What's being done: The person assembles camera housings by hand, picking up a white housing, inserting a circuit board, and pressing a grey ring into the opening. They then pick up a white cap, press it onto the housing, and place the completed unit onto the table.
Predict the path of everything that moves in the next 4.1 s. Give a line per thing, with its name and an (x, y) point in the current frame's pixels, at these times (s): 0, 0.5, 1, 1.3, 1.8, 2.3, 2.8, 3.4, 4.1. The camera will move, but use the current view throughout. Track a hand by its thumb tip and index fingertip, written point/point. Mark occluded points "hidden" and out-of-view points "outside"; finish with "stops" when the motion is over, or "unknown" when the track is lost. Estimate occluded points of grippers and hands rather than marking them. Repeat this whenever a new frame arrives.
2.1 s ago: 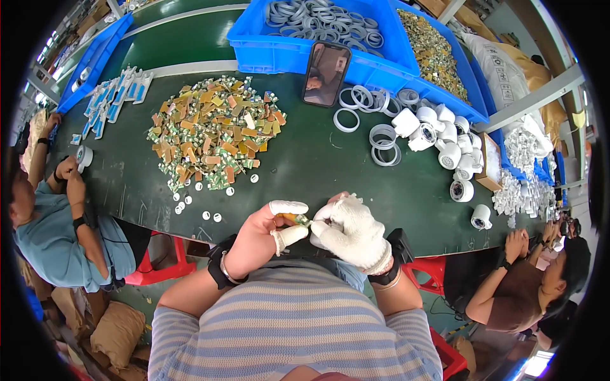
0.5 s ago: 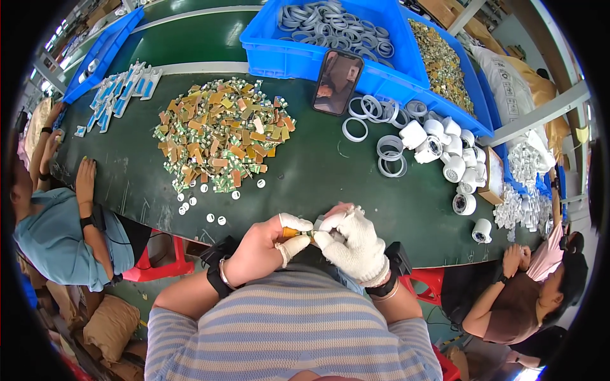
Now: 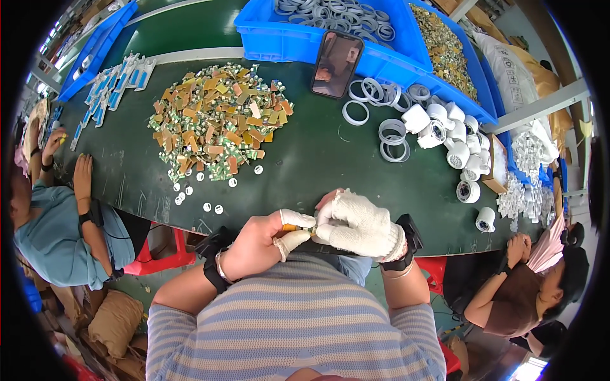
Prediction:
white camera housing: (326, 219) (320, 215) (203, 211) (131, 131) (79, 151) stops
white camera housing: (486, 220) (486, 220) (486, 220) (486, 220) (395, 209) (264, 205) (299, 222) (311, 240) (300, 192)
grey plastic ring: (356, 113) (356, 113) (356, 113) (356, 113) (356, 113) (351, 135) (341, 214) (338, 247) (314, 215)
left hand: (302, 243)/(306, 226) (300, 237)/(303, 224) (176, 193)/(174, 178) (140, 164)/(126, 140) (319, 253)/(319, 183) (266, 212)/(263, 173) (295, 235)/(316, 204) (290, 257)/(318, 246) (299, 238)/(294, 165)
right hand: (320, 235)/(323, 231) (315, 234)/(321, 228) (340, 236)/(346, 213) (464, 196)/(470, 195) (406, 216)/(403, 191) (345, 145)/(351, 141) (374, 200)/(352, 207) (325, 219)/(332, 234) (335, 222)/(327, 214)

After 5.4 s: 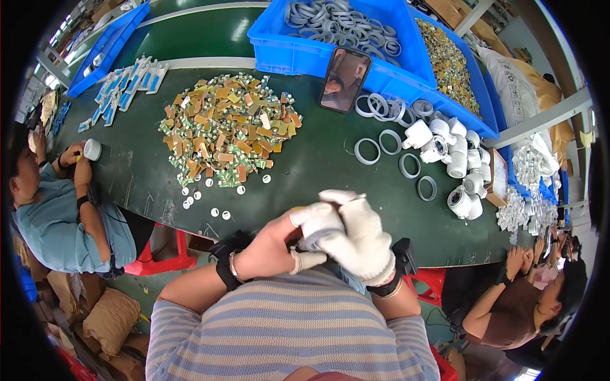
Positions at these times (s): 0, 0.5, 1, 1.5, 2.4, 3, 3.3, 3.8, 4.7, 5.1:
white camera housing: (322, 227) (338, 225) (358, 211) (360, 212) (347, 234) (343, 235) (338, 234) (258, 211) (95, 147) (95, 147)
white camera housing: (459, 202) (459, 202) (459, 202) (459, 202) (459, 202) (459, 202) (459, 202) (459, 202) (434, 206) (294, 213)
grey plastic ring: (326, 235) (343, 230) (361, 208) (361, 209) hidden hidden hidden hidden hidden hidden
small circuit board: hidden hidden (274, 199) (288, 213) (317, 240) (319, 239) (320, 241) (315, 237) hidden hidden
left hand: (322, 262)/(328, 211) (310, 255)/(313, 199) (252, 211)/(274, 201) (271, 206)/(280, 195) (312, 248)/(315, 230) (310, 248)/(311, 236) (310, 248)/(312, 236) (305, 244)/(306, 232) (311, 241)/(318, 200) (306, 242)/(288, 175)
right hand: (313, 238)/(330, 197) (341, 208)/(340, 209) (366, 216)/(372, 206) (348, 236)/(351, 229) (335, 246)/(336, 244) (330, 242)/(335, 238) (328, 246)/(332, 241) (320, 247)/(326, 235) (430, 201)/(445, 195) (410, 187)/(425, 177)

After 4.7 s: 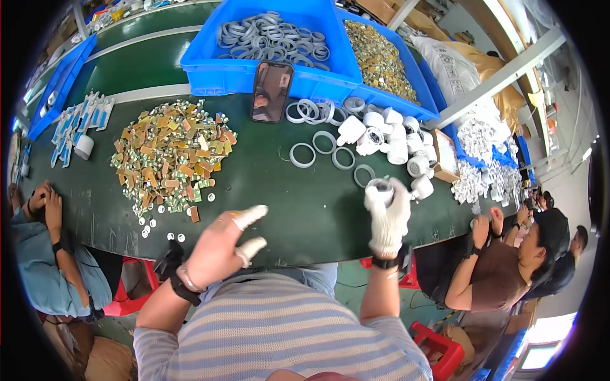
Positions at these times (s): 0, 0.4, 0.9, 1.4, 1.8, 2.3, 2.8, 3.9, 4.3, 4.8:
white camera housing: (379, 194) (240, 226) (244, 219) (262, 240) (239, 235) (239, 242) (234, 221) (245, 217) (247, 218) (247, 239)
grey plastic ring: (364, 176) (367, 176) (297, 192) (296, 194) (284, 210) (264, 224) (289, 219) (261, 238) (260, 238) (265, 245)
left hand: (261, 249)/(260, 209) (254, 249)/(226, 190) (212, 199)/(258, 208) (265, 259)/(263, 225) (250, 257)/(243, 212) (241, 261)/(257, 228) (247, 233)/(242, 191) (266, 265)/(244, 196) (266, 264)/(245, 198) (274, 271)/(270, 226)
right hand: (373, 191)/(388, 182) (350, 181)/(363, 169) (290, 223)/(293, 200) (258, 261)/(268, 222) (299, 226)/(297, 220) (289, 238)/(287, 221) (287, 240)/(280, 229) (277, 249)/(280, 229) (277, 248)/(278, 230) (252, 256)/(256, 217)

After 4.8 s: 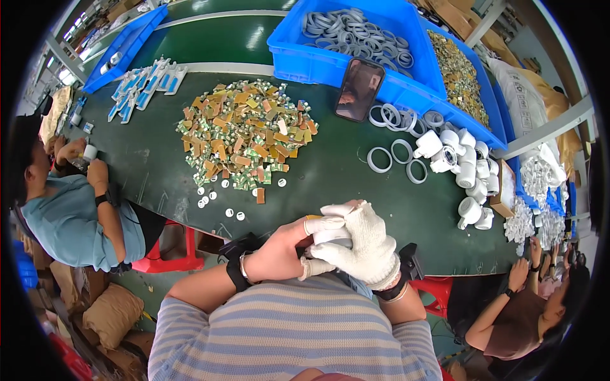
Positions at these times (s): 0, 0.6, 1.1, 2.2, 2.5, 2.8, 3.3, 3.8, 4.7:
white camera housing: (329, 236) (372, 214) (372, 214) (358, 232) (357, 234) (354, 237) (356, 233) (349, 229) (346, 227)
grey plastic ring: (331, 242) (376, 212) (376, 210) hidden hidden hidden hidden hidden hidden
small circuit board: hidden hidden (281, 189) (337, 232) (337, 235) (335, 242) (337, 238) (334, 234) (329, 236)
left hand: (330, 269)/(340, 224) (241, 188)/(257, 182) (271, 191)/(279, 177) (326, 237)/(336, 223) (326, 243)/(333, 230) (326, 246)/(330, 234) (329, 245)/(334, 235) (325, 241)/(329, 228) (320, 244)/(323, 231)
right hand: (315, 251)/(329, 213) (371, 187)/(378, 186) (357, 234)/(359, 228) (348, 237)/(353, 232) (349, 242)/(351, 235) (345, 247)/(348, 240) (345, 242)/(351, 239) (345, 239)/(349, 234) (333, 246)/(340, 235)

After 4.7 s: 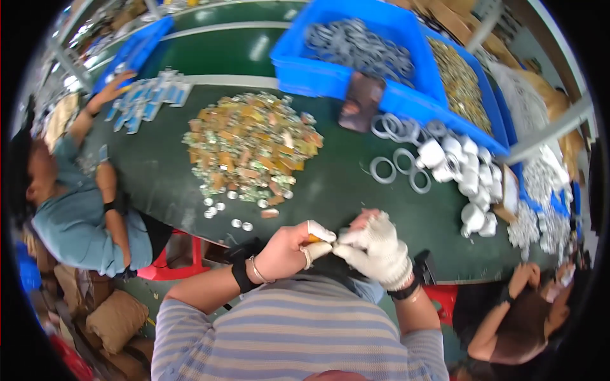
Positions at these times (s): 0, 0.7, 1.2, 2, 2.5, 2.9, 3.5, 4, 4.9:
white camera housing: (351, 236) (162, 123) (162, 123) (162, 123) hidden hidden hidden hidden hidden
white camera housing: (473, 218) (473, 218) (431, 220) (331, 235) (328, 239) (292, 234) hidden hidden (300, 226)
grey plastic ring: (420, 181) (420, 181) (420, 181) (411, 168) (413, 230) (425, 237) (407, 246) (412, 248) (419, 239)
left hand: (325, 253)/(327, 240) (239, 207)/(212, 170) (349, 252)/(351, 209) (312, 221)/(314, 201) (306, 247)/(310, 201) (288, 228)/(263, 195) (304, 231)/(272, 200) (309, 235)/(288, 199) (276, 230)/(250, 197)
right hand: (338, 254)/(344, 243) (489, 240)/(493, 239) (405, 223)/(426, 208) (404, 180)/(408, 175) (406, 254)/(411, 247) (413, 258)/(422, 250) (402, 264)/(399, 263) (399, 270)/(401, 265) (402, 256)/(412, 250)

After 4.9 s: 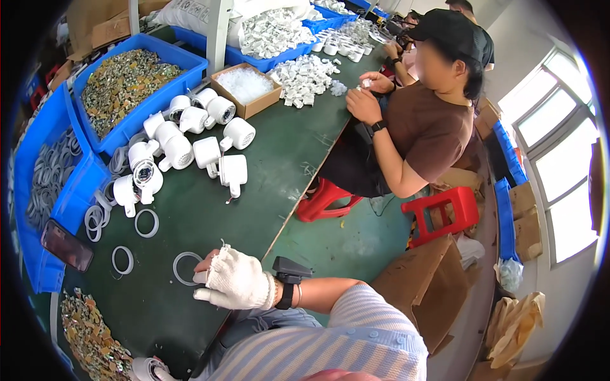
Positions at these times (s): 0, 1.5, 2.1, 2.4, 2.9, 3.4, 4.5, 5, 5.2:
white camera housing: (148, 370) (148, 369) (162, 367) (171, 354) (144, 346) (152, 344) (174, 361) (171, 302) (164, 304)
grey plastic ring: (189, 269) (192, 266) (148, 336) (159, 344) (144, 337) (157, 365) (172, 368) (170, 298) (158, 304)
left hand: (156, 379)/outside (157, 362)/(126, 368) (182, 369)/(142, 352) (188, 363)/(161, 341) (138, 359)/(127, 326) (188, 369)/(133, 330) (208, 368)/(169, 348) (152, 368)/(140, 369) (149, 372)/(144, 371)
right hand: (201, 295)/(202, 279) (205, 286)/(203, 275) (172, 333)/(163, 337) (183, 335)/(170, 344) (155, 328)/(145, 323) (172, 362)/(163, 350) (179, 379)/(153, 358) (146, 289)/(145, 275) (177, 318)/(166, 316)

